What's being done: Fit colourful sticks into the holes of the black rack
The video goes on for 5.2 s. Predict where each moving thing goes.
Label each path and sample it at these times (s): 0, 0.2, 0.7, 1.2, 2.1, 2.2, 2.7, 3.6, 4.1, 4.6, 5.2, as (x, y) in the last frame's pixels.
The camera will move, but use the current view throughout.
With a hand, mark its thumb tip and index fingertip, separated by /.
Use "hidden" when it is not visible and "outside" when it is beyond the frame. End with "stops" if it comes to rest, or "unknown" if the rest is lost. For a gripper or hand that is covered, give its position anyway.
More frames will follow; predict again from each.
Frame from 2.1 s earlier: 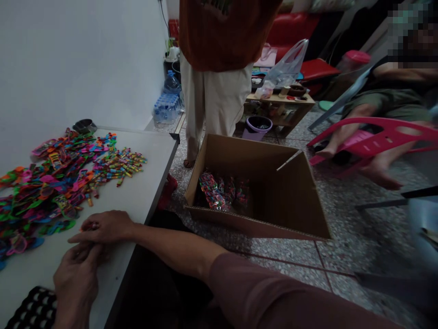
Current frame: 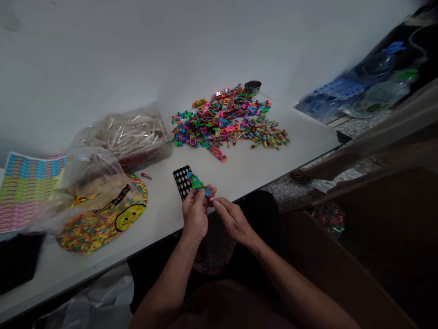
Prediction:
green and blue toy skateboard: (198, 185) (198, 184) (198, 186) (188, 187) (170, 156) (170, 156) (169, 159) (166, 162) stops
red-orange toy skateboard: (218, 153) (218, 153) (218, 153) (218, 153) (218, 153) (218, 153) (218, 153) (216, 144) (186, 178) (172, 192) (169, 198)
colourful candy stick: (211, 198) (210, 201) (210, 204) (200, 202) (171, 166) (170, 166) (170, 168) stops
colourful candy stick: hidden hidden hidden hidden hidden hidden hidden hidden hidden (229, 145) (177, 208)
left hand: (206, 188)/(203, 188) (207, 189)/(204, 189) (209, 193)/(206, 196) (201, 197)/(201, 196) (187, 197)/(184, 186) (188, 197)/(184, 186) (189, 196)/(184, 187) (188, 195)/(184, 186) (189, 178)/(192, 178) (166, 188)/(166, 187) (159, 191)/(158, 191)
right hand: (214, 202)/(208, 209) (214, 201)/(211, 212) (215, 203)/(213, 216) (205, 210)/(201, 209) (170, 170)/(172, 170) (170, 170)/(172, 170) (171, 172)/(172, 172) (206, 154)/(213, 146) (193, 190)/(191, 183) (226, 145)/(230, 146) (180, 214)/(178, 212)

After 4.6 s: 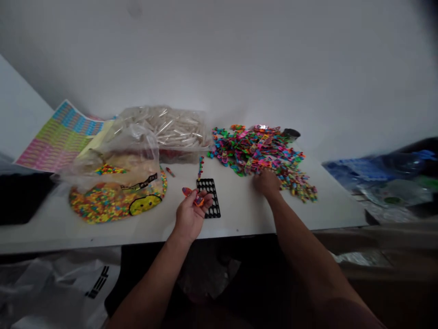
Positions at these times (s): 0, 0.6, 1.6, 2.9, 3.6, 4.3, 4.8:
red-orange toy skateboard: (196, 197) (192, 202) (191, 201) (206, 194) (216, 167) (204, 165) (204, 166)
colourful candy stick: (259, 175) (204, 217) (206, 218) hidden (207, 174) (202, 175) (202, 176)
left hand: (197, 192)/(197, 191) (189, 192)/(191, 192) (196, 195)/(200, 200) (212, 198)/(210, 190) (208, 208)/(205, 198) stops
right hand: (256, 175)/(258, 177) (207, 224)/(203, 221) (210, 222)/(208, 230) (205, 211)/(202, 210) (204, 177)/(204, 178) (200, 178)/(200, 180) (207, 173)/(208, 168)

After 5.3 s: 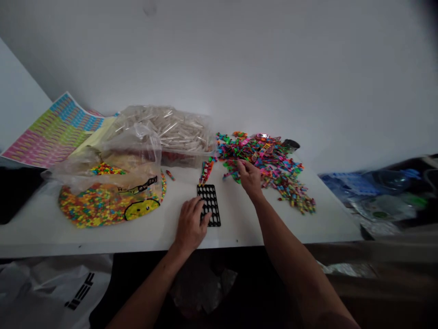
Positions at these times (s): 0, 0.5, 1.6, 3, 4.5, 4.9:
pink and green toy skateboard: (234, 164) (234, 206) (189, 207) (185, 219) (225, 176) (220, 172)
colourful candy stick: hidden hidden (267, 186) (199, 230) (214, 182) (210, 181)
left hand: (209, 213)/(206, 202) (231, 212)/(226, 196) (191, 199)/(195, 201) (187, 208)/(189, 211) (209, 217)/(207, 204) (210, 217)/(208, 204)
right hand: (237, 162)/(234, 163) (245, 197)/(236, 205) (262, 188)/(263, 188) (202, 236)/(199, 227) (214, 181)/(213, 181) (210, 183)/(209, 186)

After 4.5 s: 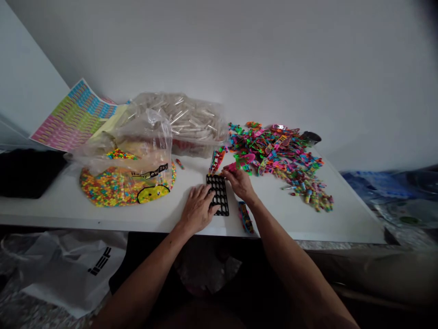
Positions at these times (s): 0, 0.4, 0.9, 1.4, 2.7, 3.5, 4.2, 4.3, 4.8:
pink and green toy skateboard: (237, 164) (231, 161) (225, 160) stops
blue patterned toy skateboard: (246, 218) (246, 218) (246, 218) (246, 218) (193, 190) (197, 198) (199, 196) (199, 196) (218, 191)
colourful candy stick: hidden hidden hidden hidden (261, 184) (213, 215) (216, 219) (216, 221) (223, 219)
left hand: (218, 205)/(216, 192) (218, 205)/(217, 192) (218, 205)/(216, 192) (218, 203)/(216, 191) (198, 188)/(203, 189) (201, 191)/(204, 196) (210, 198)/(211, 200) (211, 198)/(211, 201) (227, 201)/(230, 205)
right hand: (224, 170)/(223, 170) (219, 171)/(219, 175) (215, 172)/(218, 176) (242, 200)/(251, 197) (264, 184)/(263, 180) (214, 222)/(207, 214) (218, 222)/(210, 225) (219, 221)/(213, 229) (218, 227)/(215, 232)

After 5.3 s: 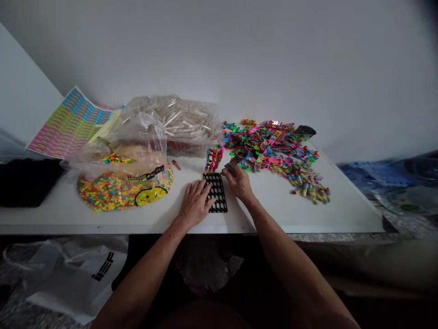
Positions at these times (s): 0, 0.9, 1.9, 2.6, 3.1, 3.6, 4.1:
blue patterned toy skateboard: (233, 164) (226, 159) (222, 156) stops
green toy skateboard with blue print: hidden hidden (242, 162) (215, 199) (201, 196) (198, 197) (194, 200)
colourful candy stick: (217, 192) (218, 168) stops
colourful candy stick: hidden hidden hidden hidden (282, 182) (265, 186) (231, 213)
left hand: (213, 198)/(211, 185) (215, 198)/(211, 185) (213, 197)/(212, 185) (225, 203)/(222, 209) (213, 201)/(211, 198) (206, 195)/(207, 195) (195, 194)/(200, 196)
right hand: (224, 170)/(225, 170) (216, 170)/(216, 168) (239, 166)/(242, 165) (276, 182)/(274, 178) (283, 187)/(284, 190) (265, 188)/(266, 179) (232, 212)/(235, 201)

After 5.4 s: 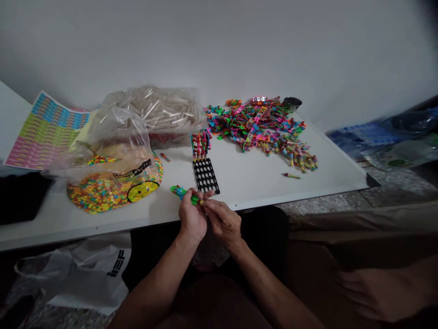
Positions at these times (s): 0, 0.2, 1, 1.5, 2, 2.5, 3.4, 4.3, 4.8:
green toy skateboard with blue print: (185, 194) (183, 194) (194, 185) (240, 146) (222, 145) (220, 142) (211, 144) hidden hidden
colourful candy stick: (203, 203) (201, 203) (207, 203) (226, 157) (213, 152) (212, 152) (207, 153) hidden hidden
left hand: (193, 188)/(193, 191) (192, 188)/(193, 192) (204, 184)/(207, 191) (209, 176)/(205, 165) (206, 179)/(201, 168) (207, 179)/(201, 167) (206, 179)/(201, 167) (197, 133)/(188, 124) (196, 130)/(202, 129)
right hand: (207, 209)/(200, 204) (206, 209)/(199, 204) (209, 209)/(204, 201) (222, 161)/(221, 162) (212, 154)/(212, 156) (210, 155)/(211, 157) (207, 154)/(206, 156) (215, 137)/(214, 123) (212, 133)/(204, 123)

